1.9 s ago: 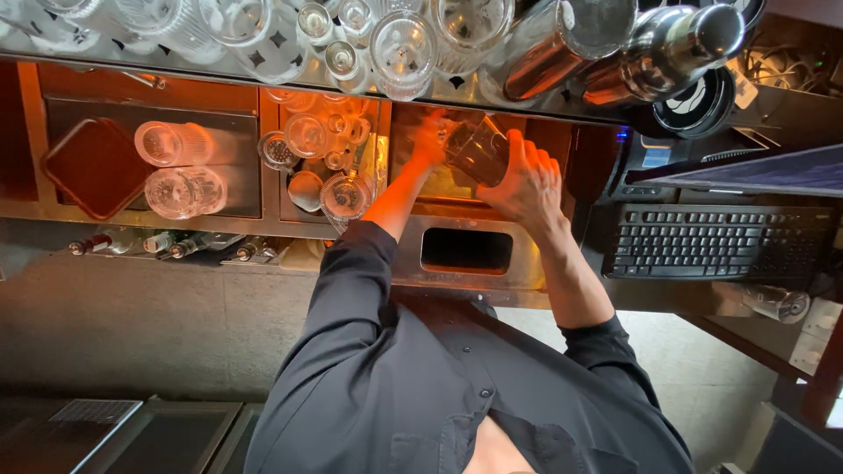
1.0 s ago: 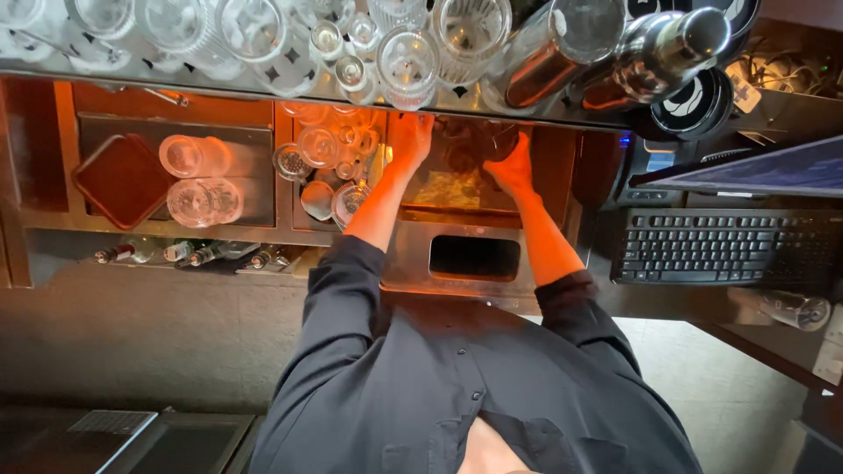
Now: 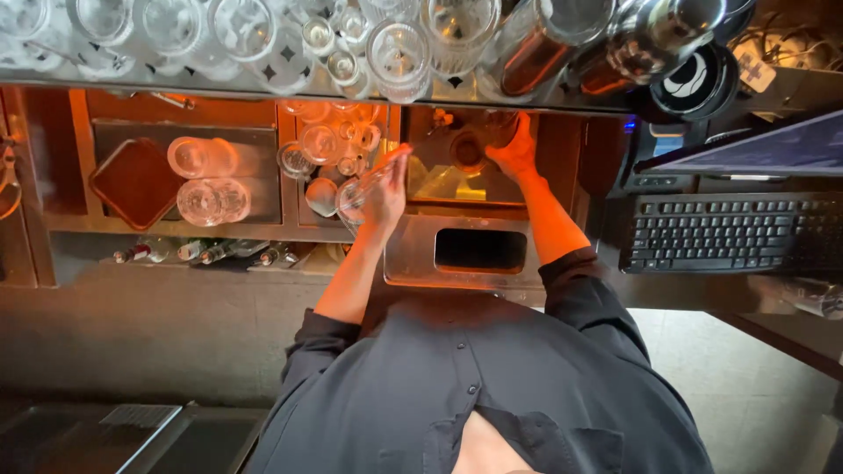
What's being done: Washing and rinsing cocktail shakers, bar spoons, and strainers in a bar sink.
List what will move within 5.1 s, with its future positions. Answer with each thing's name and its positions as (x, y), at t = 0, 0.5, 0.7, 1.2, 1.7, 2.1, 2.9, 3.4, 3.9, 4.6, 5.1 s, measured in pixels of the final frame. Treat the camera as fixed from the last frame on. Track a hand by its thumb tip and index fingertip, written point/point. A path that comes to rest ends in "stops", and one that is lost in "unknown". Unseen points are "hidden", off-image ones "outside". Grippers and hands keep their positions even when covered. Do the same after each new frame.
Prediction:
clear mixing glass: (498, 128) (497, 129) (485, 152) (492, 159) (496, 124) (491, 124) (496, 129) (496, 127) (474, 153) (478, 168) (513, 126)
bunch of long twisted bar spoons: (378, 171) (384, 170) (383, 159) (386, 147) (357, 151) (352, 158) (354, 154) (364, 158) (384, 150) (428, 138) (422, 147)
left hand: (402, 158)/(405, 150) (382, 163)/(389, 163) (392, 150)/(397, 151) (393, 139)/(399, 144) (362, 140)/(370, 142) (352, 145)/(356, 148) (358, 144)/(362, 141) (375, 151)/(378, 143) (395, 146)/(399, 138) (431, 131)/(438, 135) (435, 139)/(442, 138)
right hand: (486, 144)/(514, 106) (492, 155)/(519, 110) (500, 179)/(509, 126) (513, 181)/(509, 137) (491, 150)/(520, 110) (484, 147)/(512, 106) (486, 148)/(513, 107) (488, 151)/(515, 107) (485, 183)/(498, 131) (482, 203)/(481, 137) (505, 152)/(537, 111)

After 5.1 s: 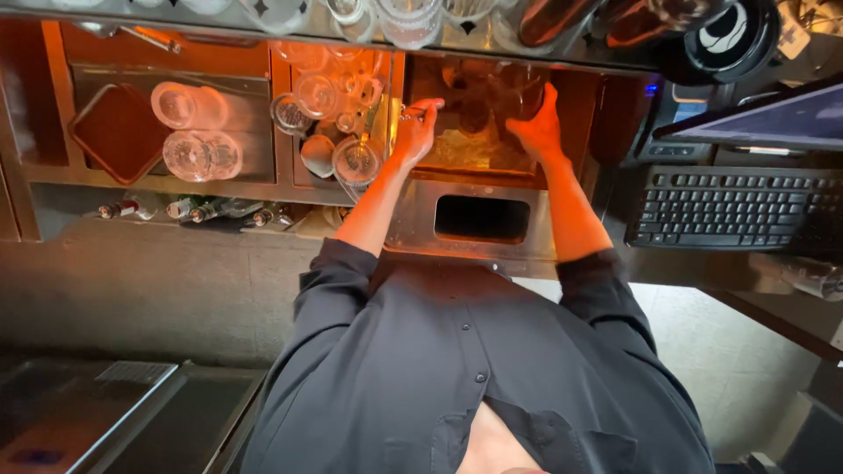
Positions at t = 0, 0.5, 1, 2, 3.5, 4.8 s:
clear mixing glass: (518, 93) (521, 98) (517, 101) (526, 123) hidden hidden
bunch of long twisted bar spoons: (419, 112) (417, 112) (401, 114) (390, 122) (365, 116) (395, 131)
left hand: (434, 103)/(441, 103) (432, 104)/(440, 99) (414, 110)/(423, 100) (398, 115)/(410, 108) (384, 113)/(390, 102) (394, 122)/(404, 113)
right hand: (507, 121)/(543, 78) (508, 110)/(542, 74) (510, 122)/(545, 77) (536, 150)/(553, 95) (474, 142)/(469, 124) (513, 114)/(522, 106)

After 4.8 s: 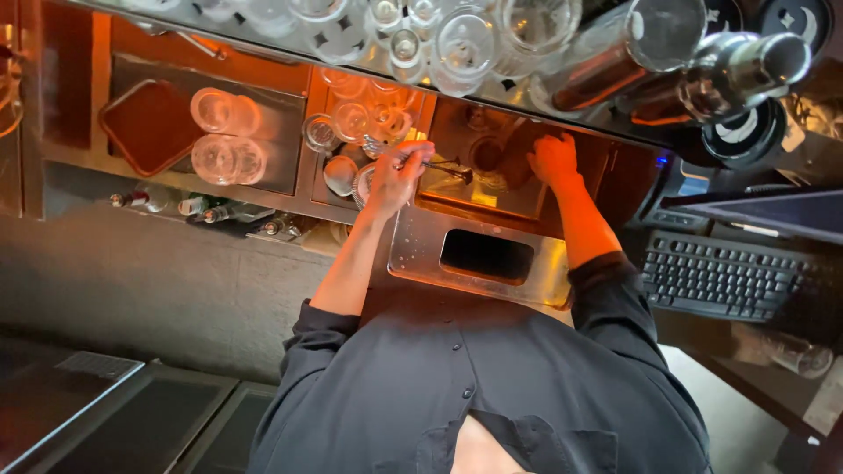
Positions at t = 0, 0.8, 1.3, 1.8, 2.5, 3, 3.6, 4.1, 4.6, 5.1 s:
bunch of long twisted bar spoons: (419, 161) (471, 182) (434, 172) (417, 147) (401, 185) (469, 147) (466, 148) (464, 155) (453, 157) (452, 156)
small mesh strainer: hidden hidden hidden hidden hidden (506, 134) (500, 144) (518, 151) (510, 137) (500, 132)
left hand: (420, 152)/(430, 145) (475, 196)/(484, 188) (429, 166)/(432, 150) (406, 140)/(416, 136) (418, 163)/(437, 163) (479, 138)/(487, 141) (479, 147)/(481, 140) (476, 139)/(479, 123) (463, 141)/(472, 131) (459, 133)/(470, 126)
right hand: (526, 158)/(535, 152) (514, 111)/(508, 109) (514, 110)/(509, 107) (514, 99)/(498, 104) (477, 130)/(480, 120) (514, 151)/(512, 141) (510, 153)/(517, 133) (517, 140)/(512, 122) (503, 137)/(510, 126) (511, 110)/(510, 101)

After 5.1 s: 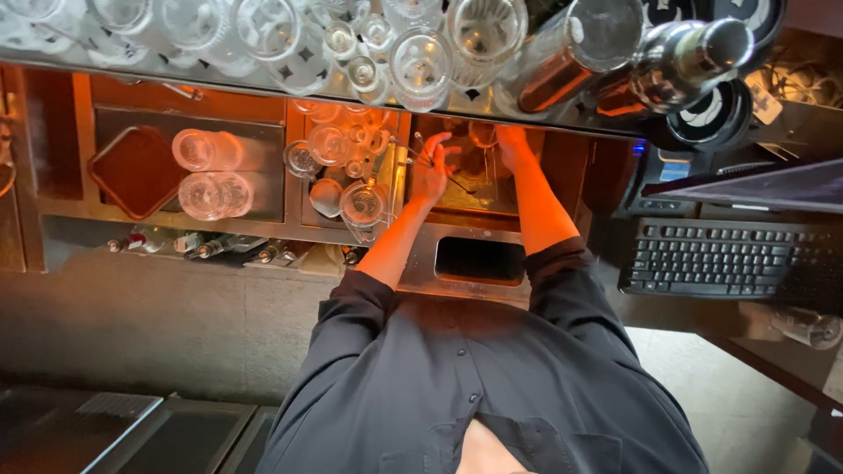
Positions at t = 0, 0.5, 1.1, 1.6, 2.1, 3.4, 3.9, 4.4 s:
bunch of long twisted bar spoons: (436, 165) (441, 155) (435, 156) (429, 155) (418, 194) (436, 164) (440, 172) (447, 192)
small mesh strainer: (483, 134) (485, 115) (484, 127) (552, 155) hidden hidden hidden hidden
left hand: (440, 142)/(450, 133) (450, 137)/(460, 125) (447, 139)/(455, 129) (439, 135)/(449, 128) (444, 163)/(460, 147) (360, 177)/(381, 164) (415, 198)/(421, 199) (437, 219)/(445, 220)
right hand: (491, 112)/(489, 103) (488, 105)/(488, 105) (489, 129)/(484, 112) (552, 161)/(558, 137) (500, 147)/(457, 153) (512, 107)/(508, 110) (489, 104)/(487, 113) (503, 101)/(497, 98)

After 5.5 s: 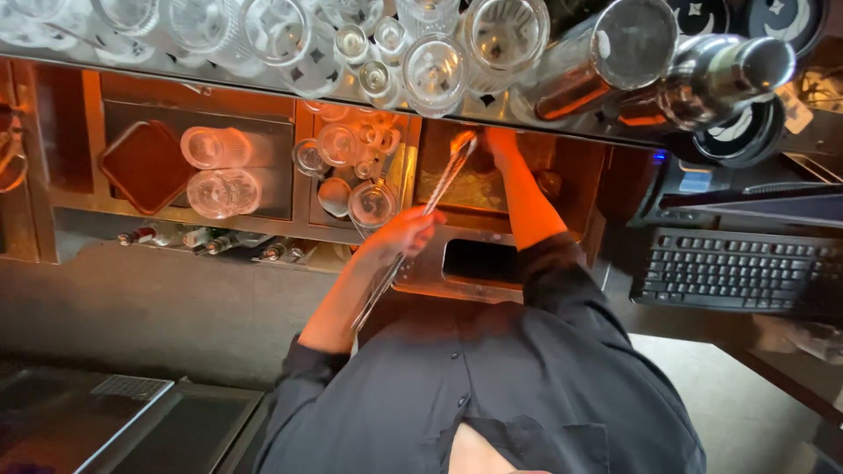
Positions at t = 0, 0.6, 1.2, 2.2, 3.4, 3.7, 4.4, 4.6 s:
bunch of long twisted bar spoons: (415, 230) (383, 238) (380, 243) (395, 244) (387, 237) (366, 254) (384, 229) (400, 232)
steel shaker tin: hidden (458, 158) (482, 154) (482, 149) (475, 204) (460, 200) stops
left hand: (432, 216)/(441, 224) (392, 234)/(404, 236) (390, 234)/(404, 237) (408, 226)/(421, 233) (400, 221)/(412, 227) (383, 239)/(405, 244) (374, 207)/(413, 204) (422, 230)/(411, 184)
right hand: (482, 116)/(474, 117) (472, 146)/(467, 138) (501, 122)/(497, 120) (467, 151)/(500, 106) (503, 157)/(460, 176) (453, 196)/(481, 139) (450, 201)/(476, 152) (448, 207)/(479, 160)

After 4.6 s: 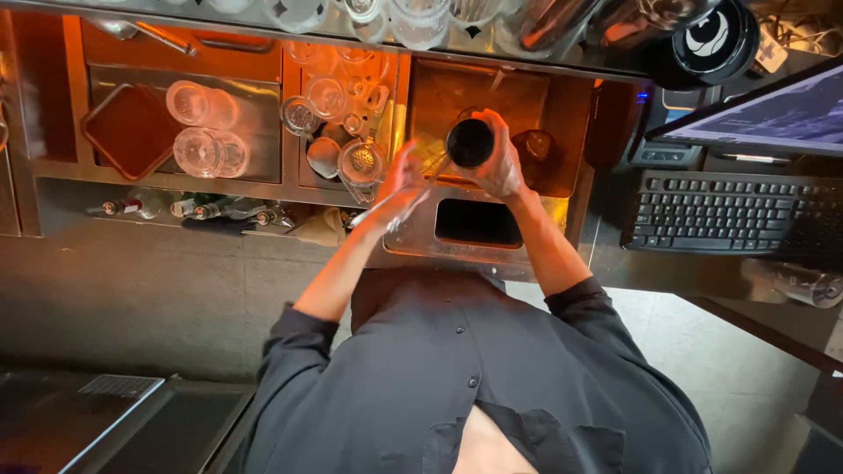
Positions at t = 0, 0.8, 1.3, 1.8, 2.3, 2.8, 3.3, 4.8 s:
bunch of long twisted bar spoons: (404, 191) (450, 122) (449, 120) (439, 125) (391, 147) (366, 199) (360, 217) (235, 162)
steel shaker tin: (473, 144) (496, 107) (497, 109) (493, 110) (467, 145) (431, 165) (433, 169) (207, 256)
left hand: (427, 187)/(416, 142) (480, 102)/(482, 99) (480, 101)/(481, 102) (483, 110)/(476, 104) (445, 136)/(460, 119) (446, 182)/(424, 147) (451, 182)/(434, 158) (235, 272)/(178, 242)
right hand: (454, 164)/(486, 112) (481, 112)/(505, 83) (479, 110)/(501, 90) (476, 115)/(504, 82) (451, 162)/(481, 109) (501, 68)/(505, 63) (446, 199)/(434, 150) (201, 240)/(206, 246)

